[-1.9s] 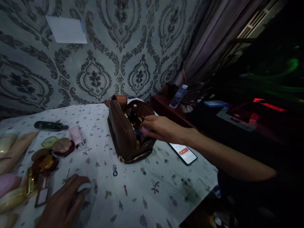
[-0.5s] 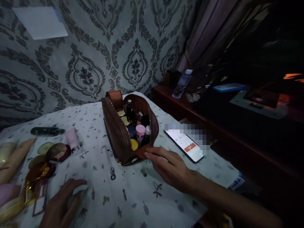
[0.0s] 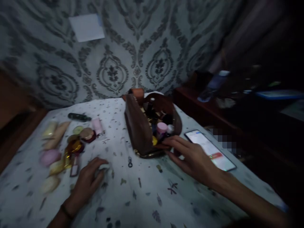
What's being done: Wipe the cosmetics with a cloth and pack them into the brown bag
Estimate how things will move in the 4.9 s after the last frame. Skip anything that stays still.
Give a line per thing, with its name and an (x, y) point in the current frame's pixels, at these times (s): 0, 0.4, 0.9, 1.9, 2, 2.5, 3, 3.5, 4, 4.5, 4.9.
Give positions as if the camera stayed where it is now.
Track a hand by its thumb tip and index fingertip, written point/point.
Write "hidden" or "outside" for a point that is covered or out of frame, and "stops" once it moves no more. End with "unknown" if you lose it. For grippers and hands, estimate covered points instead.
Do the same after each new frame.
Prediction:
pink lip gloss tube: (75, 166) (75, 166) (73, 169) (104, 170) (106, 170) (103, 172) (100, 173) (106, 174) (101, 172) stops
small white cloth: (104, 167) (97, 170) (30, 180) (96, 179) (98, 177) (93, 180) (82, 180) (97, 186) (84, 178) (86, 182) (91, 179)
left hand: (102, 170)/(108, 166) (92, 174)/(100, 167) (26, 173)/(30, 164) (91, 177)/(101, 169) (95, 178)/(104, 171) (86, 180)/(96, 173) (77, 179)/(86, 172) (94, 187)/(102, 180) (77, 179)/(86, 172) (79, 181)/(88, 173) (84, 180)/(92, 174)
right hand: (168, 150)/(161, 145) (143, 170)/(135, 171) (58, 184)/(71, 166) (105, 177)/(104, 174) (106, 177)/(106, 175) (105, 178)/(104, 176) (103, 178)/(100, 174) (105, 177)/(99, 176) (103, 177)/(101, 175) stops

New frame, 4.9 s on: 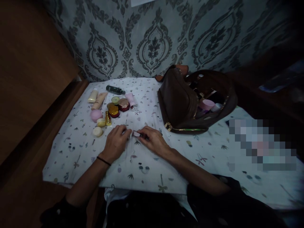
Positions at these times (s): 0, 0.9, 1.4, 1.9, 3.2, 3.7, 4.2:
small white cloth: (131, 134) (137, 138) (127, 131) (125, 130) (132, 135) (125, 130) (121, 129)
left hand: (126, 133)/(131, 132) (134, 136)/(138, 135) (122, 130)/(128, 129) (120, 129)/(126, 127) (127, 133)/(134, 130) (122, 130)/(128, 126) (121, 127)/(125, 122)

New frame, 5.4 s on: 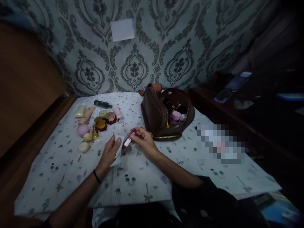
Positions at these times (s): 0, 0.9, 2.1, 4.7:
pink lip gloss tube: (129, 139) (192, 110) hidden hidden
small white cloth: (117, 151) (175, 144) (173, 145) hidden
left hand: (124, 138)/(122, 142) (177, 144)/(176, 129) (171, 147)/(175, 131) (122, 139)/(124, 136)
right hand: (129, 137)/(130, 132) (194, 110)/(195, 109) (173, 116)/(175, 120) (116, 133)/(106, 133)

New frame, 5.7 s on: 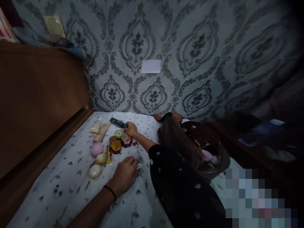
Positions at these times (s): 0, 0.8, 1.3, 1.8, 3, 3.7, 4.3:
dark green spray bottle: (118, 123) (132, 139) (147, 167) (143, 168) (142, 173) (140, 175) (138, 177)
small white cloth: (139, 167) (137, 168) (138, 165) (146, 168) hidden hidden (121, 175)
left hand: (134, 170)/(138, 167) (139, 173)/(141, 167) (140, 167)/(141, 160) (146, 169)/(147, 166) (140, 172)/(143, 169) (146, 182)/(148, 178) (121, 170)/(126, 167)
right hand: (124, 129)/(125, 126) (143, 139)/(143, 139) (153, 171)/(152, 167) (150, 175)/(149, 170) (149, 181)/(149, 177) (149, 183)/(149, 179) (148, 184)/(147, 178)

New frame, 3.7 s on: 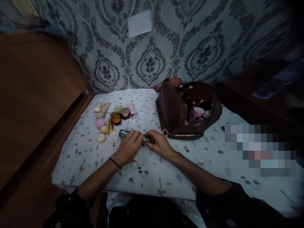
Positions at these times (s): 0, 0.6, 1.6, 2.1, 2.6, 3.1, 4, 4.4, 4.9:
dark green spray bottle: (135, 136) (135, 137) (135, 138) (133, 140) (135, 142) (132, 144) (133, 138) (132, 138) (132, 140)
small white cloth: hidden (120, 137) (120, 139) (120, 140) (120, 142) (143, 141) (118, 136) (117, 138) (116, 141)
left hand: (139, 139)/(142, 136) (119, 134)/(124, 132) (116, 139)/(124, 130) (138, 142)/(143, 137) (119, 139)/(123, 134) (137, 145)/(142, 138) (117, 132)/(121, 129) (137, 141)/(140, 134) (114, 137)/(118, 132)
right hand: (144, 141)/(144, 138) (144, 142)/(144, 138) (143, 144)/(143, 141) (143, 146)/(145, 144) (142, 148)/(142, 142) (142, 148)/(143, 146) (139, 142)/(139, 137) (141, 144)/(142, 142) (141, 144)/(140, 141)

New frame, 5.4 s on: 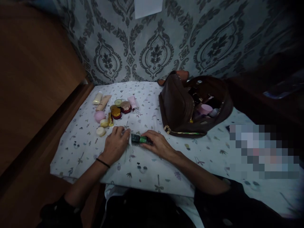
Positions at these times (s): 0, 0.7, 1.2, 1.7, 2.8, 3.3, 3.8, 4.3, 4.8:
dark green spray bottle: (135, 138) (135, 134) (134, 134) (133, 136) (129, 142) (134, 145) (260, 91) (225, 77) (184, 86)
small white cloth: (130, 138) (124, 131) (119, 133) (138, 138) (111, 141) (139, 129) (184, 111) hidden hidden
left hand: (127, 135)/(130, 130) (121, 131)/(127, 124) (115, 133)/(122, 126) (132, 136)/(138, 130) (111, 137)/(114, 139) unknown
right hand: (140, 144)/(140, 138) (141, 138)/(140, 133) (141, 139)/(141, 134) (142, 140)/(140, 137) (141, 148)/(139, 143) (149, 155)/(147, 148) (290, 119)/outside (233, 71)/(228, 67) (187, 77)/(183, 72)

